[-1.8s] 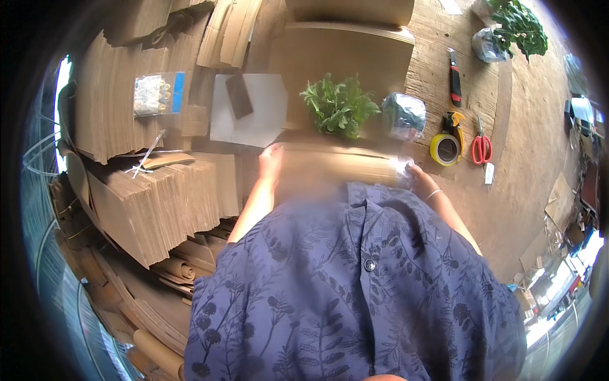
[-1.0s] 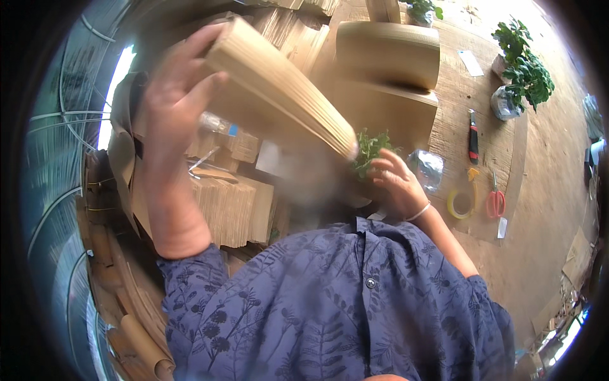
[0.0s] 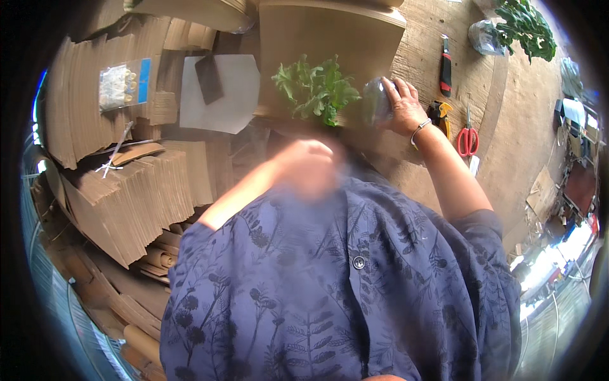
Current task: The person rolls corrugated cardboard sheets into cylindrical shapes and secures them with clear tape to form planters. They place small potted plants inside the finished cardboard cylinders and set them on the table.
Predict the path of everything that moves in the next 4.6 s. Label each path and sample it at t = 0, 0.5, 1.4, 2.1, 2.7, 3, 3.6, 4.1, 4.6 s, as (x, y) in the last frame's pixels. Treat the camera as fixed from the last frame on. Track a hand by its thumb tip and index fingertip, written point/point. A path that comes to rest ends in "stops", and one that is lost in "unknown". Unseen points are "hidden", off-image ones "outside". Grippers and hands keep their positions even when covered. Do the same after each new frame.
leafy plant in plastic-wrapped pot: (343, 95) (345, 91) (352, 87) (354, 88) (358, 59) (402, 63) (393, 112) (391, 100) (391, 104)
corrugated cardboard sheet: (328, 57) (325, 69) (348, 45) (340, 44) (352, 37) (347, 37) (357, 61) (346, 62) (323, 84)
left hand: (327, 160)/(331, 153) (365, 123)/(366, 120) (357, 126)/(367, 129) (336, 77)/(321, 79) (374, 90)/(373, 49) (381, 73)/(379, 44) (372, 125)/(373, 91) (379, 118)/(380, 97) (259, 45)/(252, 59)
right hand: (380, 124)/(382, 77) (385, 120)/(387, 74) (376, 122)/(373, 94) (378, 111)/(375, 80) (381, 90)/(371, 61) (391, 66)/(406, 63) (387, 130)/(385, 123) (381, 134)/(378, 99) (382, 138)/(383, 103)

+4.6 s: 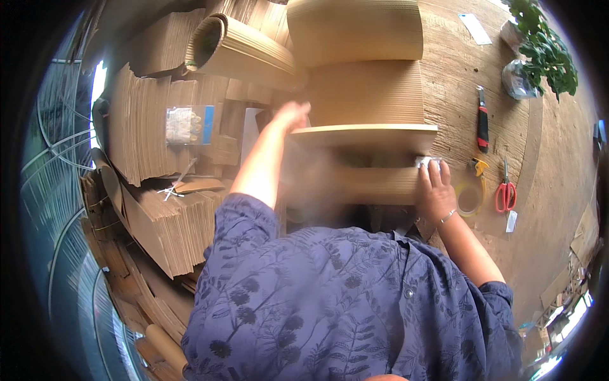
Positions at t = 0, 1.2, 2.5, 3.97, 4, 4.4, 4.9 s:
leafy plant in plastic-wrapped pot: (426, 167) hidden hidden hidden hidden (445, 182) (443, 155)
corrugated cardboard sheet: (362, 152) (362, 128) (367, 99) (375, 123) (375, 122) (378, 124) (385, 121)
left hand: (311, 104)/(306, 116) (274, 93)/(269, 74) (413, 169)/(431, 126) (413, 188)/(427, 171) (415, 187)/(429, 171) (415, 186)/(424, 165) (412, 164)/(423, 136)
right hand: (422, 196)/(422, 163) (426, 193)/(426, 168) (420, 174)/(431, 123) (421, 202)/(429, 162) (422, 203)/(431, 161) (429, 178)/(427, 145) (442, 163)/(433, 160)

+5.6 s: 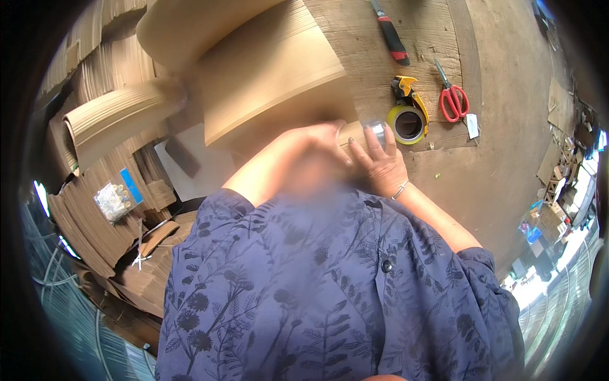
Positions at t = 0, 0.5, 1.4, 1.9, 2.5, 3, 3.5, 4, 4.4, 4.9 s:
leafy plant in plastic-wrapped pot: (375, 135) (377, 135) (381, 135) (378, 124) (366, 101) (367, 108) (365, 87) (357, 74) (365, 87) (349, 64)
corrugated cardboard sheet: (285, 119) (287, 128) (294, 138) (296, 143) (296, 130) (293, 135) (288, 137) (289, 115) (279, 109) (274, 105)
left hand: (344, 166)/(345, 131) (353, 152)/(351, 120) (349, 161)/(345, 127) (353, 153)/(350, 122) (345, 135)/(334, 93) (341, 143)/(338, 104) (343, 143)/(321, 94) (329, 116)/(318, 86) (330, 104)/(308, 58) (323, 102)/(307, 59)
right hand: (369, 162)/(350, 143) (374, 157)/(356, 123) (365, 163)/(390, 131) (381, 161)/(364, 117) (362, 129)/(382, 78) (365, 152)/(356, 111) (365, 137)/(335, 93) (355, 114)/(326, 81) (350, 97)/(319, 55) (335, 83)/(340, 55)

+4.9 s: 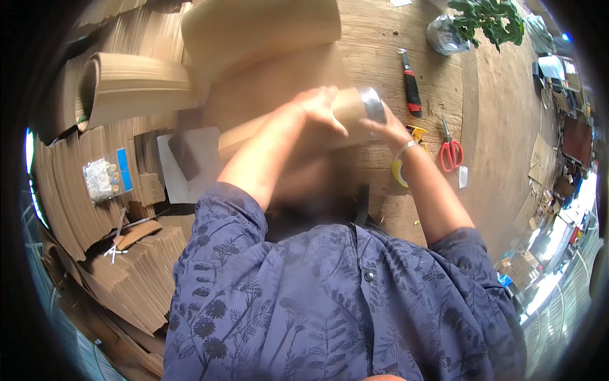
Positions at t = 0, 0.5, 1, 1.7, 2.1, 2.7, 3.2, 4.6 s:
leafy plant in plastic-wrapped pot: (372, 107) hidden hidden hidden (379, 150) (378, 152) (383, 162) (378, 155)
corrugated cardboard sheet: (295, 129) (296, 155) (332, 146) (307, 162) (304, 168) (301, 167) (299, 166) (303, 171)
red and black utility knife: (411, 89) (411, 89) (411, 89) (411, 89) (411, 89) (415, 97) (289, 127) (413, 97)
left hand: (343, 137)/(333, 93) (363, 168)/(365, 137) (382, 156)/(384, 131) (374, 174)/(369, 134) (342, 179)/(337, 135) (344, 181)/(338, 136) (355, 167)/(349, 141) (341, 178)/(340, 148)
right hand: (359, 122)/(365, 97) (376, 177)/(373, 121) (402, 176)/(401, 117) (381, 173)/(376, 125) (390, 127)/(390, 105) (410, 92)/(413, 88) (301, 135)/(287, 118) (401, 103)/(387, 90)

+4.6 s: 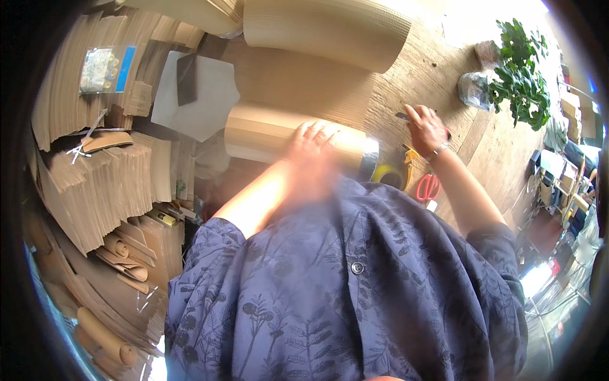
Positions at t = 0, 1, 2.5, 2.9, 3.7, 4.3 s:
leafy plant in plastic-wrapped pot: (369, 157) hidden (363, 135) (358, 143) hidden hidden
red and black utility knife: (422, 124) (431, 108) stops
yellow tape dispenser: (395, 171) (395, 171) (395, 171) (390, 174) (370, 147) (370, 146)
left hand: (326, 163)/(339, 136) (320, 155)/(335, 138) (325, 152)/(347, 129) (327, 161)/(346, 128) (340, 157)/(359, 133) (342, 162)/(363, 137)
right hand: (409, 124)/(403, 106) (348, 177)/(353, 129) (333, 158)/(333, 141) (385, 180)/(404, 168) (375, 149)/(388, 122) (365, 143)/(372, 118)

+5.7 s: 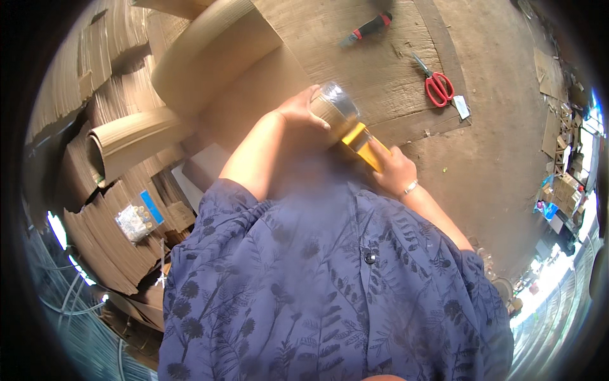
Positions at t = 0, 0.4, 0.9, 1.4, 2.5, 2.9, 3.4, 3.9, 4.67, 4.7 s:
leafy plant in plastic-wrapped pot: (336, 100) (303, 67) (305, 73) (356, 119) (290, 71) (290, 72) (347, 104) (322, 89) (293, 66) (293, 68)
corrugated cardboard sheet: (300, 138) (259, 125) (270, 120) (314, 161) (255, 134) (260, 126) (305, 150) (271, 144) (255, 124) (255, 126)
yellow tape dispenser: (364, 148) (319, 91) (338, 111) (383, 157) (316, 97) (347, 116) (380, 148) (351, 127) (332, 101) (342, 107)
left hand: (325, 127)/(319, 86) (313, 106)/(287, 63) (296, 104)/(278, 60) (340, 140)/(336, 107) (300, 105)/(266, 64) (290, 104)/(262, 63) (330, 128)/(329, 90) (320, 114)/(299, 77) (294, 97)/(271, 54) (292, 99)/(269, 55)
right hand: (376, 171)/(370, 141) (328, 119)/(321, 83) (348, 130)/(338, 105) (390, 181)/(387, 153) (327, 125)/(319, 93) (358, 137)/(349, 114) (389, 169)/(385, 142) (362, 154)/(355, 121) (346, 130)/(338, 98) (354, 137)/(345, 104)

